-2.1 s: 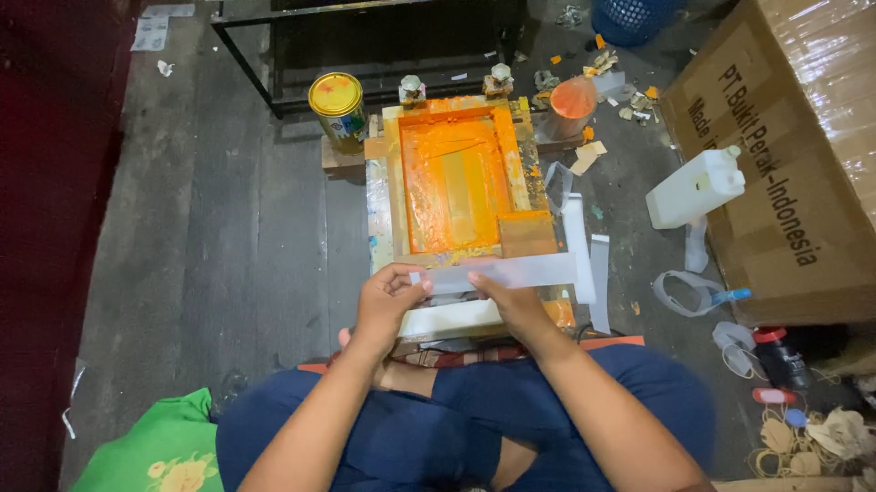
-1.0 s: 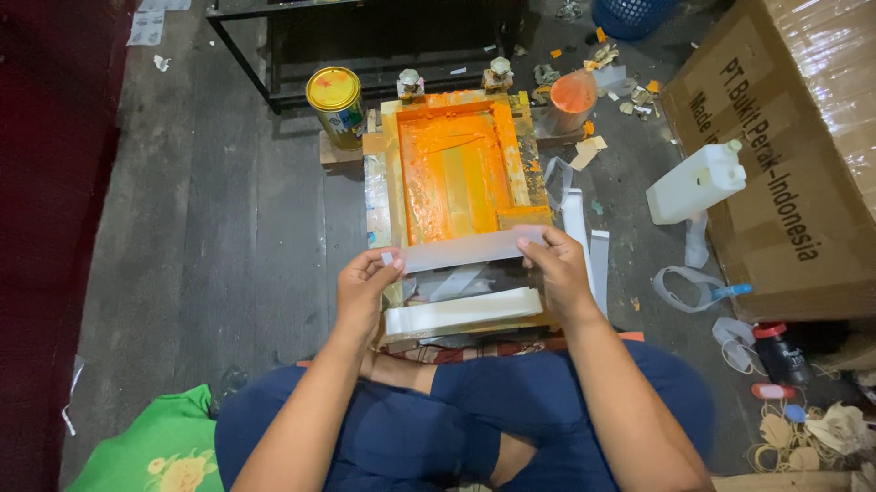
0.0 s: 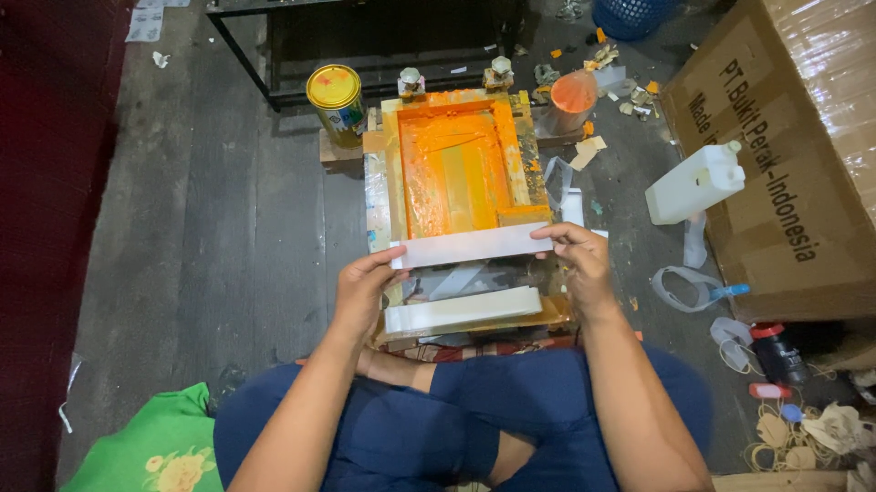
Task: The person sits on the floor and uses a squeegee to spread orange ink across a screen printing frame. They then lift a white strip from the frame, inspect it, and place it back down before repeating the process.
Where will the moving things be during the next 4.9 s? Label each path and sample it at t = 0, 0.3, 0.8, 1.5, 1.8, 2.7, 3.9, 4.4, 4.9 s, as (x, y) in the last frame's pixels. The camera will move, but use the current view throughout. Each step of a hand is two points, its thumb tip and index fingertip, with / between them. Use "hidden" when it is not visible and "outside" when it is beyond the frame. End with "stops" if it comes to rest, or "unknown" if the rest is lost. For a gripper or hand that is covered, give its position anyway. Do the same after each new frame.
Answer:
translucent white strip: (471, 246) (469, 246) (458, 244) (414, 270) (426, 261) (463, 247) (495, 265) (473, 257) (453, 251)
left hand: (397, 267)/(401, 252) (404, 266)/(399, 248) (393, 256)/(391, 231) (434, 275)/(434, 250) (415, 269)/(418, 254) (399, 253)/(400, 241) (432, 274)/(432, 260) (409, 263)/(410, 253) (390, 254)/(391, 245)
right hand: (553, 244)/(536, 230) (530, 244)/(539, 213) (525, 238)/(527, 230) (472, 278)/(476, 263) (493, 262)/(496, 250) (531, 238)/(525, 233) (478, 264)/(479, 273) (495, 260)/(494, 258) (503, 245)/(500, 237)

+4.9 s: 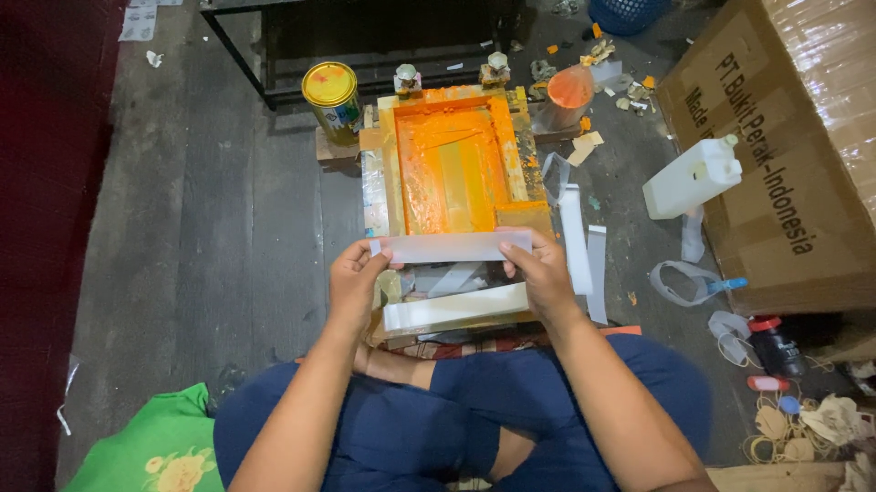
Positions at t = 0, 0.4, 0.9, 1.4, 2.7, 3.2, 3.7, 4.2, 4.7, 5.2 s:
translucent white strip: (452, 247) (450, 245) (475, 258) (467, 281) (452, 223) (462, 223) (461, 222) hidden hidden hidden
wooden screen printing frame: (454, 171) (454, 171) (454, 171) (454, 171) (449, 131) (450, 132) (450, 131) (453, 164) (452, 171) (452, 171)
wooden squeegee: (523, 217) (523, 217) (523, 217) (523, 217) (541, 135) (538, 129) (538, 131) (524, 210) (520, 225) (468, 159)
left hand: (388, 252)/(389, 243) (395, 256)/(396, 249) (460, 326)/(460, 302) (459, 336)/(460, 314) (459, 261)/(443, 239) (480, 288)/(472, 260) (486, 283)/(473, 253) (436, 285)/(433, 253) (442, 286)/(416, 249) (426, 251)/(404, 222)
right hand: (501, 241)/(498, 233) (515, 239)/(517, 234) (492, 187)/(495, 187) (496, 262)/(492, 213) (506, 187)/(522, 153) (507, 189)/(523, 160) (506, 193)/(523, 163) (499, 243)/(502, 206) (506, 250)/(500, 212) (471, 177)/(454, 169)

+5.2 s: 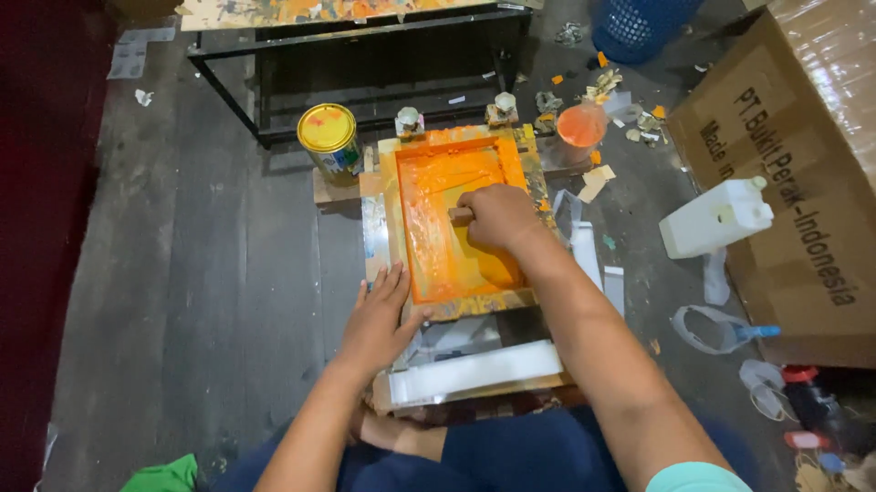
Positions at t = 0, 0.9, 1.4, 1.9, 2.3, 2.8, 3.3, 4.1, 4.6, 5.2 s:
wooden squeegee: (479, 219) (488, 282) (488, 257) (477, 231) (490, 279) (472, 252) (458, 230) (476, 284) (472, 226) (483, 282)
left hand: (433, 308)/(408, 272) (433, 344)/(410, 300) (431, 317)/(409, 279) (428, 303)/(406, 266) (430, 325)/(407, 282) (432, 313)/(409, 275) (426, 300)/(408, 265) (425, 317)/(405, 280) (426, 300)/(408, 265) (425, 321)/(407, 287)
right hand: (478, 222)/(459, 213) (497, 303)/(470, 270) (489, 274)/(476, 254) (478, 252)/(462, 226) (496, 296)/(475, 274) (475, 269)/(459, 248) (464, 247)/(442, 222) (481, 302)/(460, 275) (473, 240)/(459, 227) (485, 303)/(466, 273)

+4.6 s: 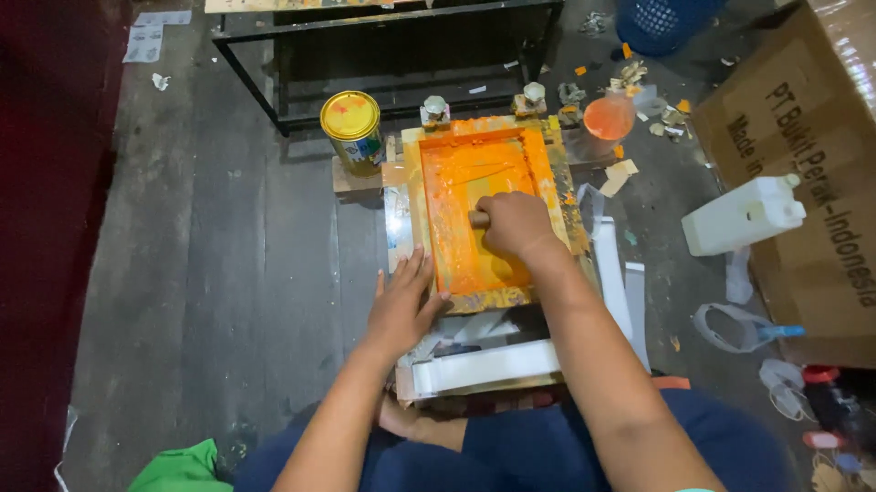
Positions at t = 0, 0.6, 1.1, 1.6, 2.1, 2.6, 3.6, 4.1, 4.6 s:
wooden squeegee: (495, 219) (505, 276) (505, 243) (500, 231) (509, 276) (499, 221) (507, 274) (497, 220) (501, 252)
left hand: (450, 292)/(432, 257) (450, 312)/(431, 279) (450, 297)/(430, 262) (447, 301)/(431, 261) (452, 319)/(432, 278) (451, 299)/(432, 263) (453, 318)/(433, 279) (453, 301)/(436, 265) (451, 312)/(432, 271)
right hand: (497, 233)/(481, 219) (507, 296)/(488, 266) (503, 259)/(490, 240) (498, 255)/(482, 225) (511, 293)/(492, 270) (499, 232)/(488, 217) (513, 291)/(490, 265) (496, 233)/(486, 222) (501, 272)/(487, 240)

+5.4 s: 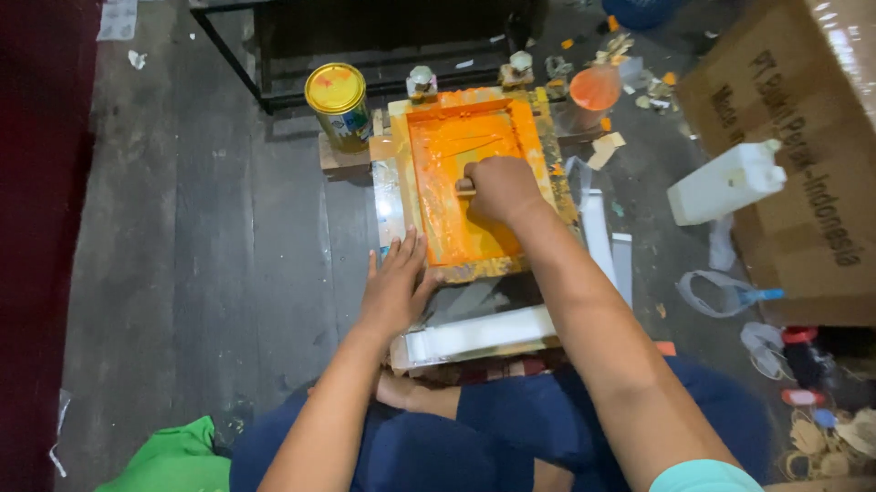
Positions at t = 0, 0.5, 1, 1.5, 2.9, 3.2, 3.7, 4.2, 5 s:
wooden squeegee: (483, 187) (480, 210) (494, 249) (486, 182) (487, 187) (487, 204) (497, 249) (490, 189) (497, 251)
left hand: (442, 274)/(423, 237) (439, 279)/(421, 239) (442, 290)/(424, 252) (443, 271)/(424, 235) (444, 273)/(425, 238) (442, 276)/(422, 238) (443, 295)/(422, 254) (442, 277)/(421, 237) (444, 293)/(423, 255)
right hand: (479, 200)/(468, 184) (480, 240)/(466, 203) (499, 263)/(476, 240) (485, 190)/(480, 193) (474, 188)/(484, 194) (485, 221)/(480, 213) (499, 261)/(483, 247) (484, 203)/(479, 196) (499, 269)/(479, 247)

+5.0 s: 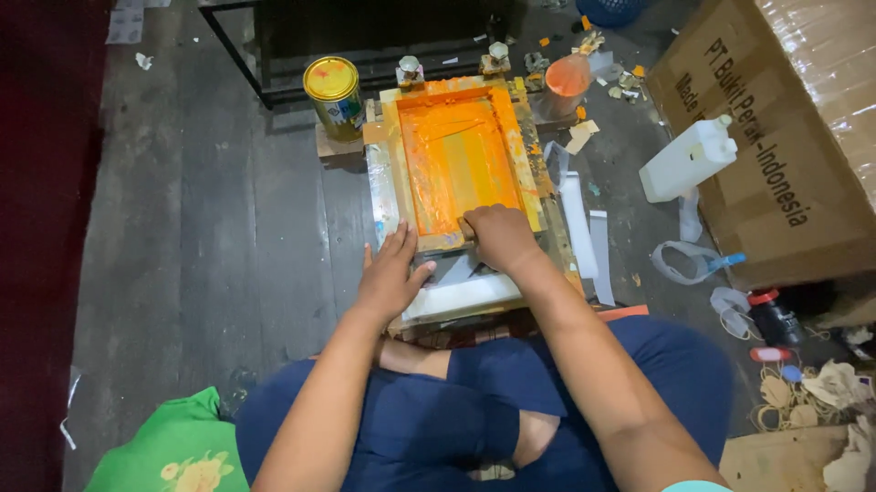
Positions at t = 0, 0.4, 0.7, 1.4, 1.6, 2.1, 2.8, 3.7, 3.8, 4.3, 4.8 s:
wooden squeegee: (483, 225) (479, 184) (471, 174) (484, 223) (482, 200) (474, 185) (487, 219) (481, 206) (486, 218) (483, 202) (471, 188)
left hand: (434, 262)/(415, 229) (430, 252)/(414, 218) (433, 243)/(414, 211) (433, 258)/(414, 229) (433, 252)/(413, 225) (432, 242)/(413, 211) (434, 260)/(414, 229) (433, 254)/(414, 219) (433, 257)/(415, 224) (434, 257)/(415, 224) (433, 242)/(413, 209)
right hand: (485, 242)/(467, 223) (478, 195)/(467, 185) (465, 182)/(461, 182) (481, 240)/(467, 230) (478, 216)/(470, 207) (468, 207)/(460, 185) (484, 234)/(475, 229) (479, 227)/(467, 199) (483, 236)/(471, 213) (481, 212)/(471, 201) (469, 211)/(456, 181)

